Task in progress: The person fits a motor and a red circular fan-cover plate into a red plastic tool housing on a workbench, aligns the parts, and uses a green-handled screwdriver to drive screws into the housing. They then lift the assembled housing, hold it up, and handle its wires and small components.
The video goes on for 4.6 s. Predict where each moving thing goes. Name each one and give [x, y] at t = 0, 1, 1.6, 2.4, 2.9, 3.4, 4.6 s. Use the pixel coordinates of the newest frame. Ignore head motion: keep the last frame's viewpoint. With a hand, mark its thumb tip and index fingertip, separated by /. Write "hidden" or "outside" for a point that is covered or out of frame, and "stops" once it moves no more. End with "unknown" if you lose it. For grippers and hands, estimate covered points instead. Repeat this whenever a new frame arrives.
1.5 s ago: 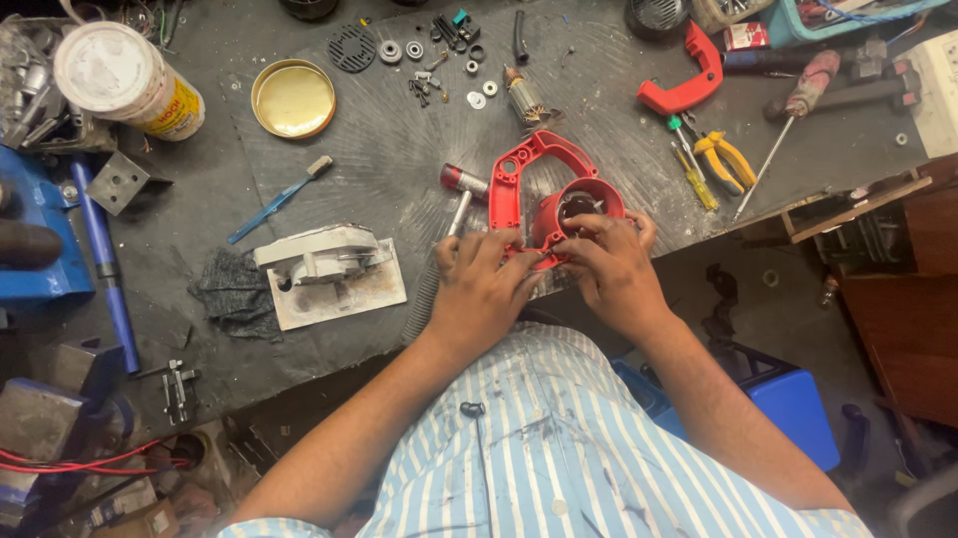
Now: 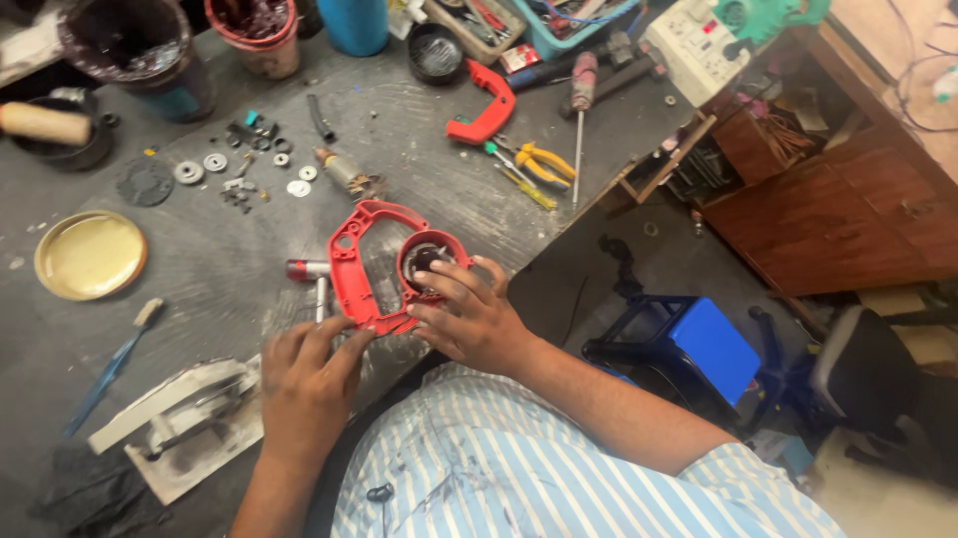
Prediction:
red plastic motor housing with loop handle: [404, 269] [406, 265] [402, 263] [391, 261] [383, 249] [388, 269] [387, 264]
left hand: [354, 359]/[370, 330] [378, 323]/[372, 322] [342, 321]/[347, 319] [390, 347]/[402, 318] [396, 321]/[408, 277] [365, 284]/[282, 234] [348, 283]/[365, 267]
right hand: [420, 332]/[413, 312] [408, 334]/[402, 320] [401, 352]/[391, 323] [404, 328]/[385, 273] [394, 295]/[384, 231] [390, 322]/[395, 240] [390, 317]/[392, 237]

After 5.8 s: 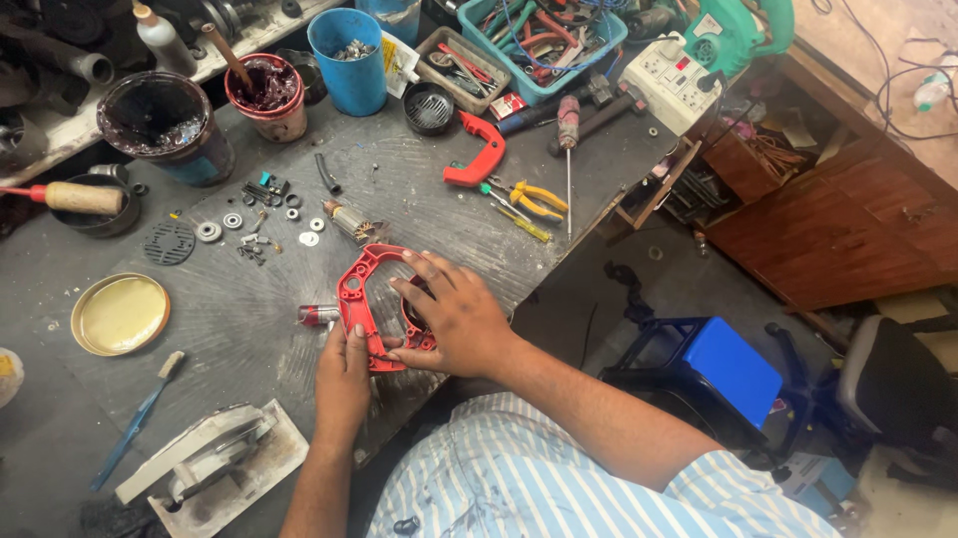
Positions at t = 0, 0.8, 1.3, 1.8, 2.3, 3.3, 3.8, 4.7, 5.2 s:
red plastic motor housing with loop handle: [392, 308] [389, 316] [408, 303] [401, 307] [398, 313] [426, 275] [446, 281] [464, 272] [468, 274]
left hand: [358, 326]/[375, 317] [351, 324]/[335, 311] [352, 300]/[313, 278] [475, 323]/[442, 250] [467, 316]/[442, 258] [423, 287]/[366, 254] [411, 300]/[400, 278] [458, 335]/[439, 311] [469, 334]/[445, 309]
right hand: [396, 356]/[397, 281] [413, 364]/[399, 285] [443, 345]/[416, 251] [460, 328]/[422, 282] [459, 331]/[423, 295] [484, 311]/[432, 247] [474, 319]/[450, 243] [497, 321]/[484, 276] [494, 332]/[488, 301]

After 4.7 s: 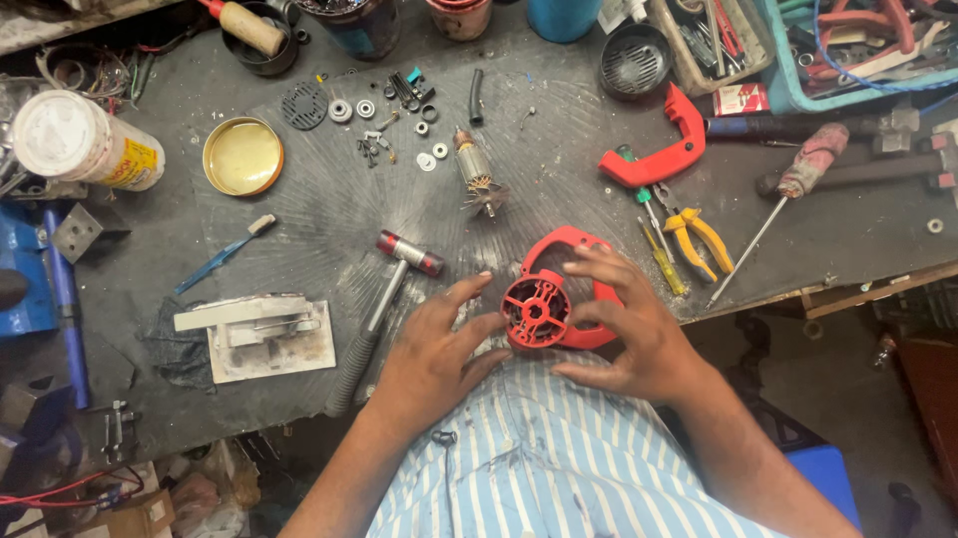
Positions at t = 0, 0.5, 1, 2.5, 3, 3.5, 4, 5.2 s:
left hand: [506, 358]/[500, 324] [518, 363]/[510, 321] [534, 375]/[516, 351] [514, 370]/[509, 355] [522, 373]/[521, 331] [515, 369]/[507, 318] [519, 367]/[510, 326] [557, 454]/[508, 405]
right hand: [555, 371]/[568, 321] [545, 377]/[558, 344] [545, 380]/[573, 340] [541, 380]/[553, 349] stops

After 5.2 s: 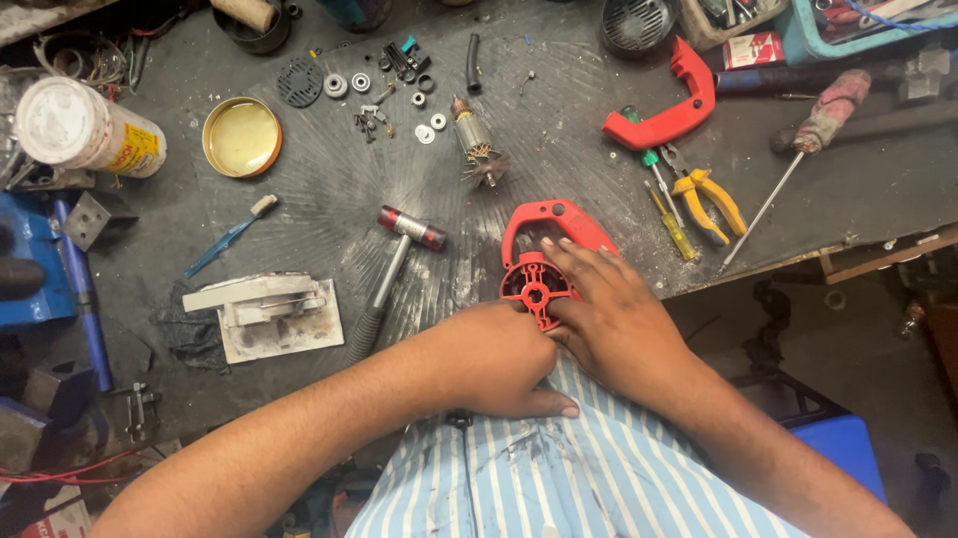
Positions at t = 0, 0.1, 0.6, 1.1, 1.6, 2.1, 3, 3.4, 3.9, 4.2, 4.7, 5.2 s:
red plastic motor housing with loop handle: [546, 278] [546, 278] [545, 278] [546, 279] [546, 279] [544, 277] [542, 279] [543, 286] [506, 307] [493, 294] [488, 293] [495, 285]
left hand: [564, 421]/[514, 374] [559, 417]/[513, 376] [559, 411]/[517, 391] [546, 409]/[510, 391] [528, 418]/[506, 409] [563, 394]/[533, 391] [525, 335]/[497, 302] [558, 347]/[520, 255] [452, 287]/[476, 261] [458, 389]/[435, 379] [522, 443]/[501, 395] [547, 393]/[525, 366]
right hand: [553, 338]/[555, 312] [551, 339]/[554, 311] [552, 341]/[554, 317] [559, 340]/[556, 317] [560, 340]/[554, 323] [560, 330]/[560, 313] [565, 341]/[565, 266] [554, 326]/[540, 249] [494, 336]/[536, 223] [466, 309]/[537, 260] [510, 342]/[537, 297] [547, 313]/[539, 283]

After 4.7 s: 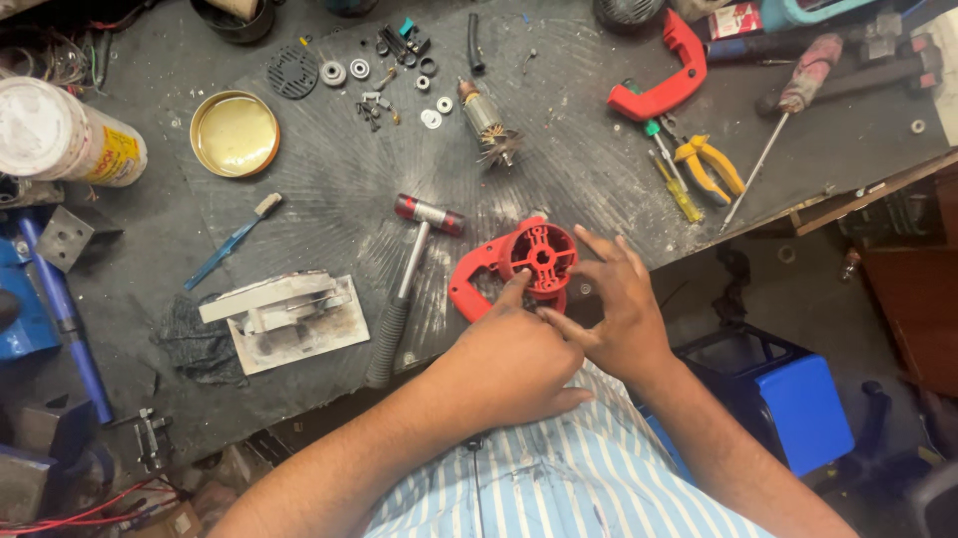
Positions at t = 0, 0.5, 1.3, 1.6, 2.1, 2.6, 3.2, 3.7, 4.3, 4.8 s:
red plastic motor housing with loop handle: [524, 269] [527, 261] [522, 250] [522, 249] [523, 246] [524, 247] [533, 248] stops
left hand: [581, 407]/[551, 366] [590, 359]/[563, 337] [579, 342]/[549, 334] [562, 334]/[555, 329] [575, 347]/[545, 337] [564, 319]/[540, 300] [545, 289]/[505, 207] [543, 279]/[506, 207] [545, 273]/[498, 192] [519, 219]/[484, 181]
right hand: [546, 315]/[574, 268] [582, 282]/[570, 255] [565, 291]/[557, 255] [570, 284]/[557, 252] [573, 283]/[565, 253] [571, 280]/[565, 253] [561, 284]/[554, 241] [555, 275]/[546, 198] [550, 271]/[546, 195] [552, 213]/[534, 185]

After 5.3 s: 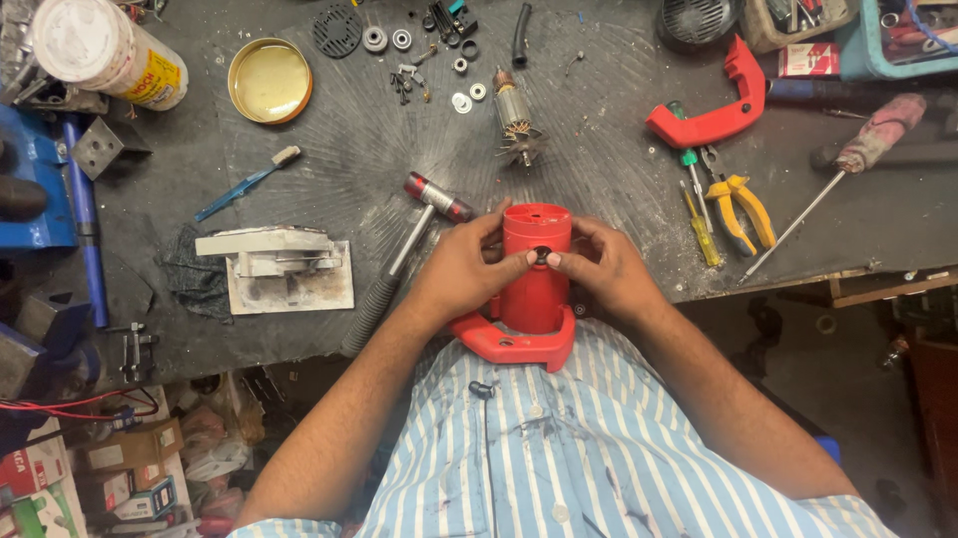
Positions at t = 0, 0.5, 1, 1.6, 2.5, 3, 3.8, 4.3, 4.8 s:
red plastic motor housing with loop handle: [531, 290] [529, 282] [534, 287] [527, 271] [515, 262] [520, 251] stops
left hand: [531, 258]/[506, 200] [528, 253]/[509, 202] [538, 260]/[520, 217] [518, 277]/[488, 184] [514, 301]/[500, 272] [518, 293]/[509, 256] [514, 292]/[507, 257] [516, 296]/[505, 264] [516, 295]/[509, 267]
right hand: [552, 259]/[546, 224] [548, 247]/[541, 223] [550, 254]/[555, 233] [547, 292]/[566, 204] [531, 312]/[549, 264] [538, 291]/[546, 254] [543, 293]/[554, 264] [543, 293]/[553, 255] [536, 290]/[554, 234]

